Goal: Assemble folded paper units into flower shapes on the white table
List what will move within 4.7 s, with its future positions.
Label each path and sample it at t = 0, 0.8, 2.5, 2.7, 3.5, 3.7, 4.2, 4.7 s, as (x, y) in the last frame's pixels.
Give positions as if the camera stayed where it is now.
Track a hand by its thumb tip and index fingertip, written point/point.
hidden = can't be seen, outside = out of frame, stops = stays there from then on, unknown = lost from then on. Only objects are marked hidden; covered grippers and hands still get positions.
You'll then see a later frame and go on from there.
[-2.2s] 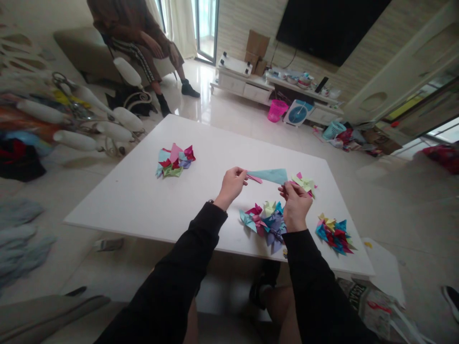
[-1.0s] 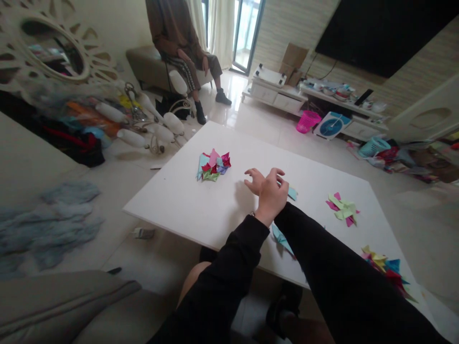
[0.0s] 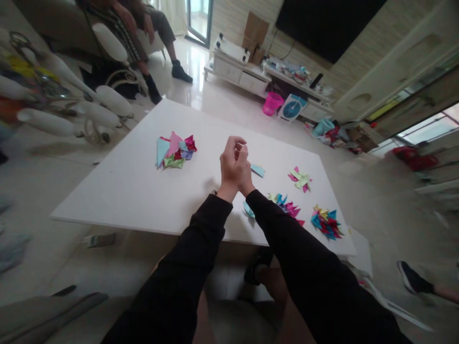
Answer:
red folded paper unit: (236, 181) (333, 217) hidden hidden hidden hidden hidden hidden
light green folded paper unit: (176, 163) (176, 163) hidden hidden (276, 201) (277, 200) (323, 226) (325, 222)
left hand: (243, 147)/(246, 144) (265, 165)/(266, 160) unknown
right hand: (230, 162)/(226, 156) (337, 221)/(337, 221) (273, 206)/(268, 205) (276, 203)/(271, 201) (281, 201)/(277, 197) (280, 203)/(277, 203) (326, 222)/(323, 221) (328, 227)/(325, 226)

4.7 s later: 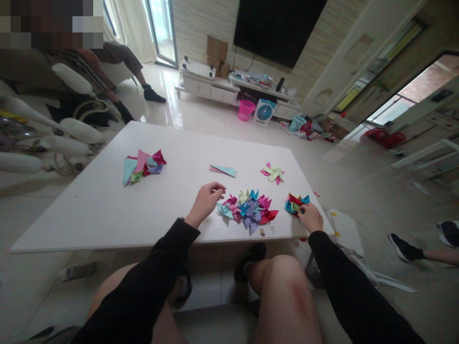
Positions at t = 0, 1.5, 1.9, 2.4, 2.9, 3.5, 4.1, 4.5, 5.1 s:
light blue folded paper plane: hidden hidden (167, 147) (234, 166) (237, 173) stops
right hand: (300, 211)/(298, 211) (223, 196)/(220, 196) (221, 193)/(219, 193) (228, 174)/(233, 170) (242, 175)/(245, 177) (245, 176)/(248, 178) stops

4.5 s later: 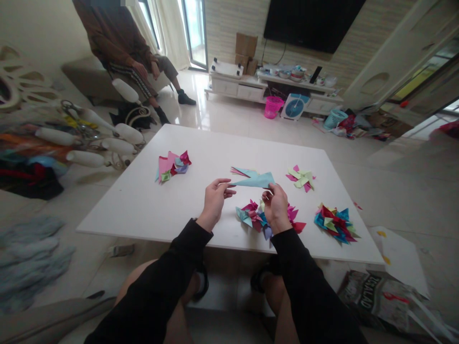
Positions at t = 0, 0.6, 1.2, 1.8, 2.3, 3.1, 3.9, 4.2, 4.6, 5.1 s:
light blue folded paper plane: (257, 181) (257, 181) (257, 181) (257, 181) (257, 181) (256, 181) (256, 182) (254, 182) (252, 184) (257, 166)
right hand: (269, 184)/(272, 187) (269, 184)/(271, 187) (269, 184)/(271, 186) (269, 184)/(271, 186) (269, 185)/(270, 187) (268, 183)/(271, 187) (268, 184)/(271, 187) (268, 185)/(272, 185) (267, 188)/(271, 187) (267, 173)/(269, 171)

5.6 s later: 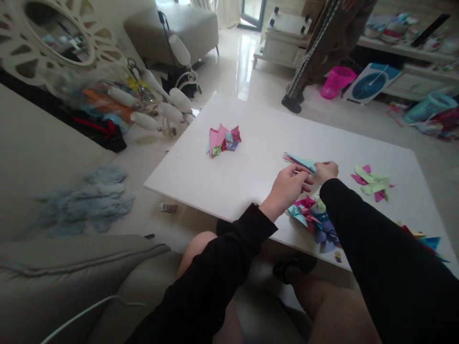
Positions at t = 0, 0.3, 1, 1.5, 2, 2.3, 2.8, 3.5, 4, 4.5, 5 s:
purple folded paper unit: (232, 145) (232, 145) (265, 164) (302, 186) (330, 187) (329, 191) (322, 189) stops
left hand: (308, 176)/(309, 175) (298, 167)/(301, 167) (275, 157)/(277, 156) (292, 176)/(295, 172) (336, 196)/(339, 189) (337, 190)/(334, 197) (325, 180)/(323, 188) stops
right hand: (314, 163)/(321, 160) (275, 152)/(273, 150) unknown

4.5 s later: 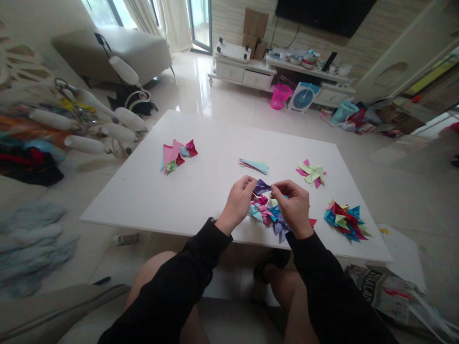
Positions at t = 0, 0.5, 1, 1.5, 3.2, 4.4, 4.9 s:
purple folded paper unit: (261, 186) (261, 187) (261, 187) (262, 187) (374, 229) hidden hidden
left hand: (256, 179)/(258, 187) (257, 180)/(258, 187) (258, 180)/(258, 187) (258, 180)/(259, 187) (272, 188)/(272, 185) (237, 175)/(241, 171) (208, 167)/(210, 163)
right hand: (271, 187)/(271, 190) (271, 187)/(271, 190) (271, 187)/(271, 190) (271, 186)/(271, 190) (381, 233)/(380, 234) unknown

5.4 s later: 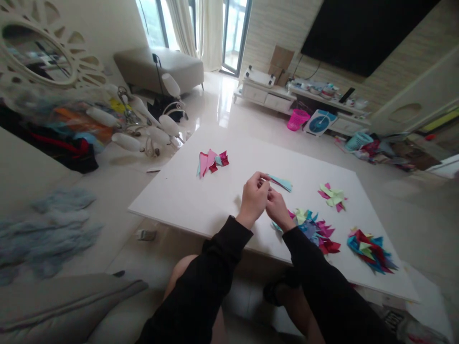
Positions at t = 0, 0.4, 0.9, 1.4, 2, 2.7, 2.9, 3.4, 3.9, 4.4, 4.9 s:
light green folded paper unit: (250, 184) (298, 196) (299, 198) (295, 199) (294, 199) (294, 200) (294, 199) (294, 199) (294, 200) (297, 200) (369, 211)
left hand: (267, 184)/(270, 181) (285, 195)/(286, 191) (302, 194)/(297, 193) (296, 196)/(291, 193) (296, 196)/(290, 194) (296, 197)/(290, 195) (296, 197)/(290, 195) (297, 197)/(290, 195) (299, 198)/(291, 195) (301, 199)/(294, 196) (303, 205)/(300, 201)
right hand: (266, 196)/(262, 192) (308, 205)/(307, 201) (314, 209)/(310, 206) (311, 207)/(308, 206) (308, 207)/(305, 206) (309, 207)/(306, 206) (309, 207)/(306, 206) (310, 208)/(306, 207) (310, 208)/(306, 207) (312, 210)/(307, 208) (383, 217)/(377, 215)

